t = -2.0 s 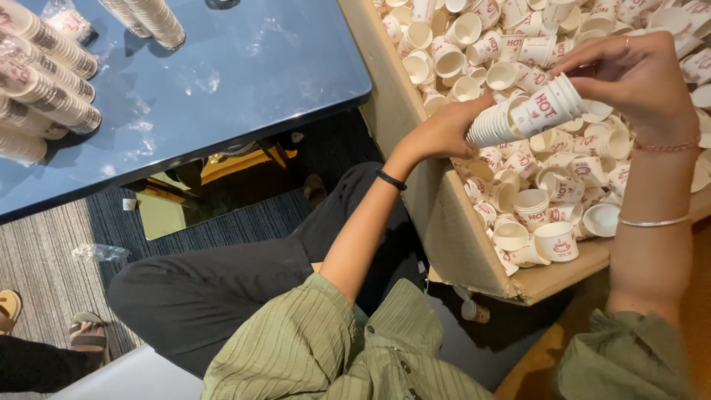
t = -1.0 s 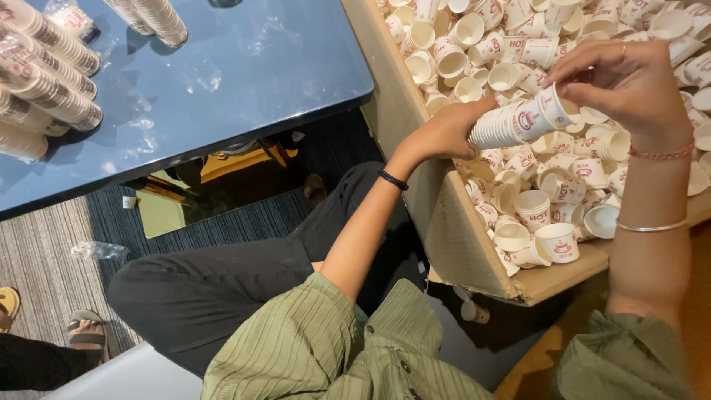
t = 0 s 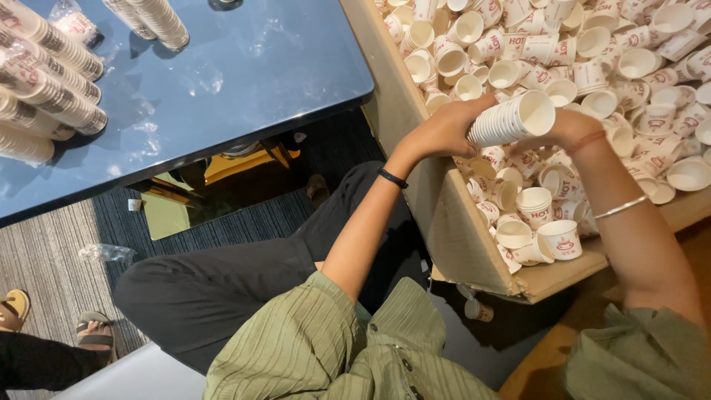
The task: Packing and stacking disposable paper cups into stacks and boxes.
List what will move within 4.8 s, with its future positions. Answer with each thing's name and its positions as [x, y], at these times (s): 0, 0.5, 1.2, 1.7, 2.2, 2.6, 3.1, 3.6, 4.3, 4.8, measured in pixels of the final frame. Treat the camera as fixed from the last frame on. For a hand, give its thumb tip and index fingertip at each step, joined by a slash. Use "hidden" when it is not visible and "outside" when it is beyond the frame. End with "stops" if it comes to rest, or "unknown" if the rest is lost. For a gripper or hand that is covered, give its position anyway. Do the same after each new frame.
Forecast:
tall stack of paper cups: [511, 120] [508, 118] [509, 114] [512, 114] [510, 139] [514, 156] [501, 139] [340, 309] [331, 266] [333, 261]
white printed paper cup: hidden [571, 48] [574, 85] [537, 102] hidden hidden hidden hidden hidden hidden
clear plastic sleeve: hidden hidden hidden hidden outside outside outside [396, 172] [329, 204] [338, 218]
left hand: [479, 152]/[501, 102] [479, 157]/[501, 105] [480, 151]/[501, 100] [482, 155]/[501, 101] [482, 166]/[498, 124] [479, 179]/[508, 141] [500, 169]/[510, 119] [381, 301]/[376, 268] [370, 265]/[349, 240] [372, 270]/[353, 241]
right hand: [508, 151]/[506, 130] [577, 59]/[574, 59] [584, 112]/[591, 98] [583, 39]/[571, 34] outside outside outside [425, 219]/[432, 217] [359, 228]/[360, 224] [355, 226]/[350, 222]

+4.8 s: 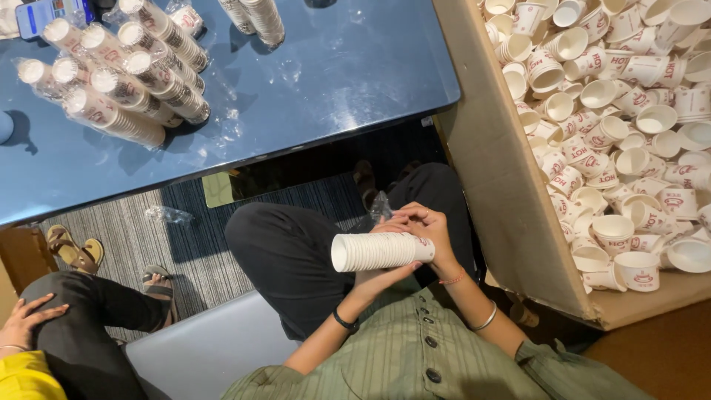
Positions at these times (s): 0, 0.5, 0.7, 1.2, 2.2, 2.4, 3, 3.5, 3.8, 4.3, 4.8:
tall stack of paper cups: [381, 251] [363, 235] [358, 230] [378, 234] [379, 232] [396, 231] [421, 250] [425, 292] [437, 266] [342, 213] [153, 151]
clear plastic sleeve: [383, 209] [388, 219] [393, 229] [381, 209] [375, 226] [397, 232] [421, 241] [425, 292] [437, 266] [342, 213] [153, 151]
left hand: [420, 264]/[404, 234] [401, 248]/[381, 219] [394, 239]/[372, 210] [388, 235]/[372, 211] [364, 231]/[372, 213] [352, 219]/[347, 193] [428, 262]/[421, 219] [430, 288]/[423, 255] [415, 256]/[418, 220] [367, 213]/[348, 185] [194, 134]/[137, 143]
right hand: [400, 218]/[395, 214] [409, 217]/[405, 213] [406, 217]/[401, 214] [398, 214]/[392, 211] [402, 221]/[401, 224] [419, 215]/[419, 216] [441, 232]/[435, 221] [430, 235]/[424, 240] [457, 197]/[451, 200] [413, 204]/[391, 204] [401, 214]/[383, 212]

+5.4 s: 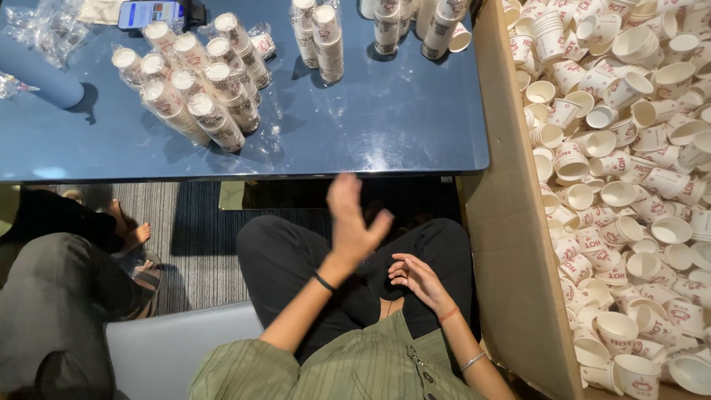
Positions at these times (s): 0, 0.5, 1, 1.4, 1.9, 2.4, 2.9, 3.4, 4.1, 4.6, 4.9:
white woven sack with blue stripe: hidden hidden hidden hidden [158, 212] [158, 212] [107, 214] [107, 204] [91, 229] stops
left hand: [387, 213]/[351, 177] [448, 358]/[465, 349] [433, 290]/[432, 266] [413, 280]/[409, 279] [402, 251]/[404, 263] [240, 256]/[282, 207] [170, 267]/[201, 224] [162, 283]/[208, 271] [203, 260]/[233, 251] [230, 251]/[249, 236] [231, 251]/[250, 235]
right hand: [408, 258]/[392, 256] [382, 299]/[378, 294] outside/[501, 374] [631, 67]/[644, 45] [555, 113]/[562, 85] [608, 215]/[606, 197] [381, 208]/[371, 121] [232, 240]/[215, 145] [265, 215]/[258, 138] [285, 222]/[273, 178] [286, 234]/[274, 195]

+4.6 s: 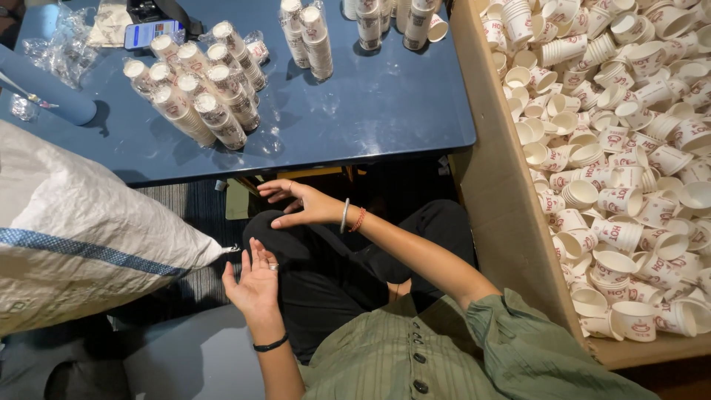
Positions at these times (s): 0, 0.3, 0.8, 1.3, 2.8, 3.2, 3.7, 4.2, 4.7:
white woven sack with blue stripe: [78, 233] [78, 233] [78, 233] [78, 233] [183, 173] [153, 261] [153, 261] hidden hidden
left hand: [226, 263]/[244, 248] [227, 263]/[246, 247] [168, 319]/[180, 277] [179, 306]/[191, 249] [304, 269]/[312, 246] [297, 268]/[322, 249] [350, 254]/[360, 252] [395, 267]/[399, 263] [619, 247]/[635, 202]
right hand: [276, 227]/[260, 186] [278, 239]/[263, 203] [263, 222]/[261, 122] [252, 215]/[252, 124] [283, 134]/[301, 65] [417, 170]/[409, 167] [395, 259]/[395, 249] [646, 264]/[614, 238] [638, 213]/[638, 209]

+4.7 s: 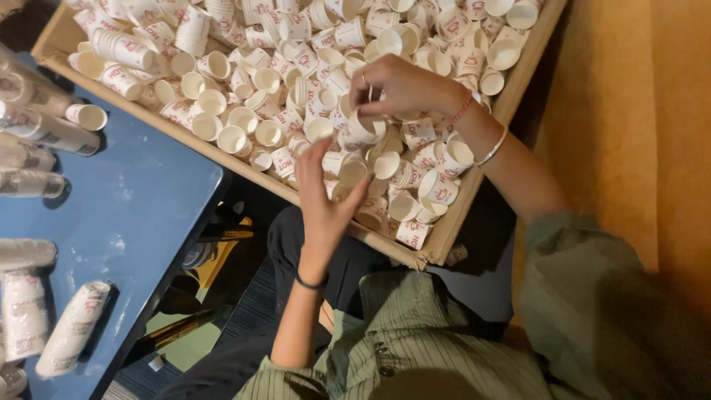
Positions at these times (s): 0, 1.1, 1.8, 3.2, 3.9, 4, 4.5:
short stack of paper cups: [352, 176] [354, 149] [353, 152] [387, 156] stops
few nested paper cups: [364, 126] [372, 97] [366, 119] hidden hidden hidden hidden
bunch of clear printed plastic sleeves: hidden hidden hidden hidden [474, 53] [411, 28] [335, 100]
left hand: [366, 173]/[330, 139] [369, 164]/[355, 125] [370, 168]/[349, 117] [397, 177]/[392, 134] [396, 179]/[391, 136] [397, 178]/[390, 135] [396, 182]/[393, 140]
right hand: [362, 113]/[359, 109] [374, 75]/[369, 79] [365, 95]/[363, 93] [521, 163]/[523, 160] [603, 35]/[603, 38] [537, 1]/[548, 27] [540, 152]/[541, 143]

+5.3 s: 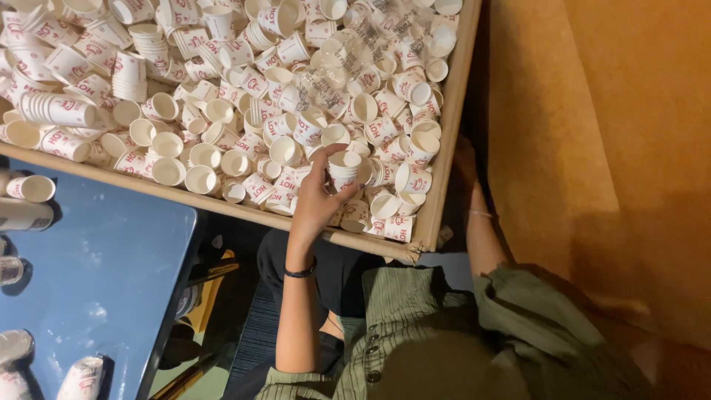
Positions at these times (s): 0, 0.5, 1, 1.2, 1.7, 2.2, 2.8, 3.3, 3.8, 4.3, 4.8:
short stack of paper cups: [344, 169] [344, 166] [348, 170] [351, 169] [348, 172] [332, 171] [302, 171] [275, 269] [292, 316] [299, 295] [301, 291]
bunch of clear printed plastic sleeves: hidden [415, 71] [372, 61] stops
white printed paper cup: hidden hidden hidden hidden [465, 215] [351, 127] [302, 165] [272, 269] [289, 314] [299, 291] [301, 288]
few nested paper cups: hidden hidden hidden hidden hidden hidden hidden [312, 156] [333, 155] [288, 277] [292, 279]
left hand: [359, 186]/[343, 148] [356, 184]/[337, 144] [360, 190]/[344, 148] [362, 188]/[347, 148] [361, 183]/[344, 148] [350, 177]/[329, 166] [325, 175]/[261, 139] [314, 261]/[263, 248] [318, 304]/[282, 304] [313, 285]/[280, 284] [316, 287]/[287, 286]
right hand: [470, 140]/[467, 133] [421, 86]/[467, 35] [447, 204]/[451, 199] [420, 240]/[423, 233] [471, 212]/[469, 206] [348, 123]/[321, 101] [290, 161]/[279, 144] [342, 148]/[329, 144] [324, 136]/[306, 137] [281, 253]/[268, 264] [284, 263]/[272, 276]

